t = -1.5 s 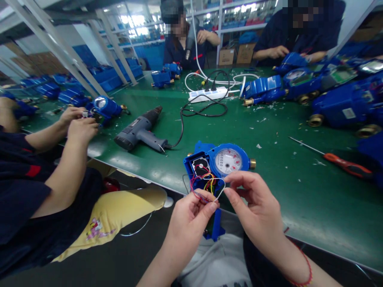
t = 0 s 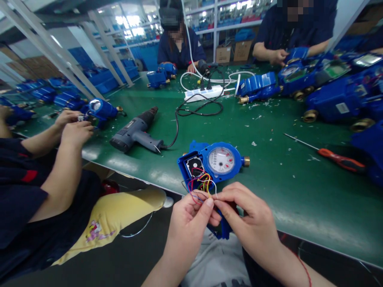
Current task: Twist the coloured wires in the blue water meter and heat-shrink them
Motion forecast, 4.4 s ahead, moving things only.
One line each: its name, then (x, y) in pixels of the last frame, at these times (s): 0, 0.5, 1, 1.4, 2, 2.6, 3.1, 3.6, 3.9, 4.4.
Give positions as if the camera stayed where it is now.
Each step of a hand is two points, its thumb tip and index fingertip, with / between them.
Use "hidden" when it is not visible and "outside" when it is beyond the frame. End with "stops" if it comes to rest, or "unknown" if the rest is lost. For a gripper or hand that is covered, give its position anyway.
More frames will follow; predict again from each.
bundle of coloured wires: (202, 187) (202, 188) (201, 187) (201, 187) (198, 188) (197, 188) (196, 186) (197, 183) (200, 173) (206, 145)
blue water meter: (212, 164) (212, 164) (212, 164) (212, 164) (212, 164) (212, 164) (212, 164) (212, 164) (212, 162) (211, 144)
left hand: (217, 198)/(215, 204) (219, 201)/(213, 204) (218, 202)/(211, 203) (216, 201)/(209, 203) (214, 204)/(207, 204) (212, 202)/(206, 204) (208, 196)/(203, 201) (210, 193)/(205, 196) (218, 180)/(212, 184) (225, 152)/(216, 154)
right hand: (218, 200)/(213, 205) (234, 188)/(234, 202) (217, 201)/(217, 207) (237, 183)/(236, 195) (214, 197)/(214, 208) (223, 185)/(219, 196) (215, 192)/(213, 201) (222, 195)/(212, 195) (223, 189)/(217, 188) (226, 156)/(222, 158)

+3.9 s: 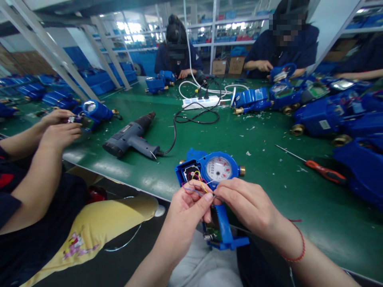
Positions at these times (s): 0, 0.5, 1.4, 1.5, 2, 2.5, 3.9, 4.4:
bundle of coloured wires: (199, 183) (205, 154) (205, 170) stops
blue water meter: (209, 171) (209, 152) stops
left hand: (217, 191)/(210, 194) (223, 162)/(215, 163) (220, 181)/(217, 181) (220, 180)/(219, 180) (220, 182)/(221, 182) (222, 181)/(215, 179) (220, 177)/(218, 178) (218, 177)/(216, 182)
right hand: (222, 200)/(215, 199) (224, 166)/(219, 168) (232, 174)/(231, 175) (226, 180)/(226, 179) (226, 179)/(219, 181) (220, 171)/(216, 174) (222, 172)/(222, 179) (233, 163)/(230, 170)

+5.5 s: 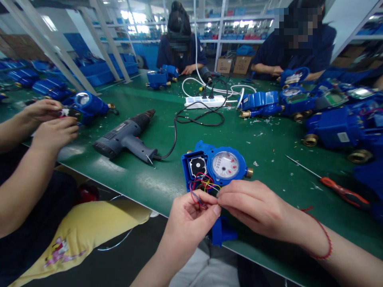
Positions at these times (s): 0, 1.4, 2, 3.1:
left hand: (224, 208)/(220, 207) (208, 199)/(205, 193) (204, 196)/(202, 186) (207, 196)/(207, 206)
right hand: (225, 207)/(218, 209) (214, 180)/(216, 189) (205, 171)/(195, 171) (184, 158)/(185, 163)

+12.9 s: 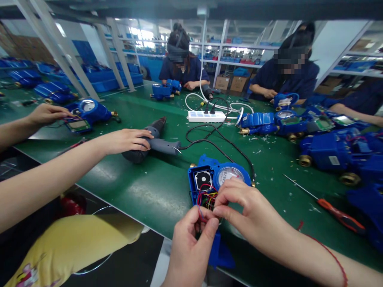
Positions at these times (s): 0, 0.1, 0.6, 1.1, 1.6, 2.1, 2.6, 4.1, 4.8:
left hand: (217, 215)/(216, 225) (217, 215)/(215, 224) (215, 218)/(216, 228) (219, 218)/(215, 228) (210, 204)/(214, 218) (215, 196)/(213, 206) (215, 202)/(212, 204) (224, 223)/(217, 226) (221, 222)/(217, 228)
right hand: (214, 206)/(219, 216) (216, 201)/(220, 214) (215, 201)/(221, 212) (222, 192)/(223, 209) (210, 204)/(211, 213) (222, 209)/(218, 220) (218, 208)/(217, 217) (223, 223)/(222, 232) (222, 222)/(222, 228)

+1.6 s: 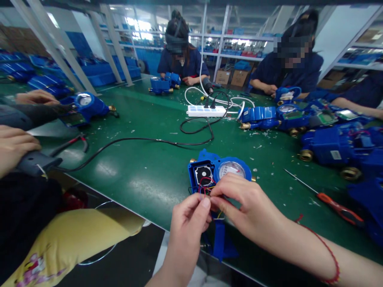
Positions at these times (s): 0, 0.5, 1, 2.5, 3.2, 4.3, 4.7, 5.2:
bundle of coloured wires: (208, 194) (210, 192) (212, 198) (208, 198) (208, 198) (203, 200) (204, 199) (205, 196)
left hand: (211, 198)/(214, 211) (215, 190)/(214, 200) (215, 195)/(212, 198) (224, 217)/(217, 219) (221, 216)/(218, 221) (214, 212)/(213, 217) (214, 210)/(212, 215) (218, 212)/(214, 218)
right hand: (210, 197)/(211, 206) (223, 202)/(219, 213) (218, 201)/(218, 211) (223, 216)/(222, 225) (222, 215)/(222, 221) (223, 205)/(224, 213) (222, 208)/(220, 212) (225, 208)/(224, 222)

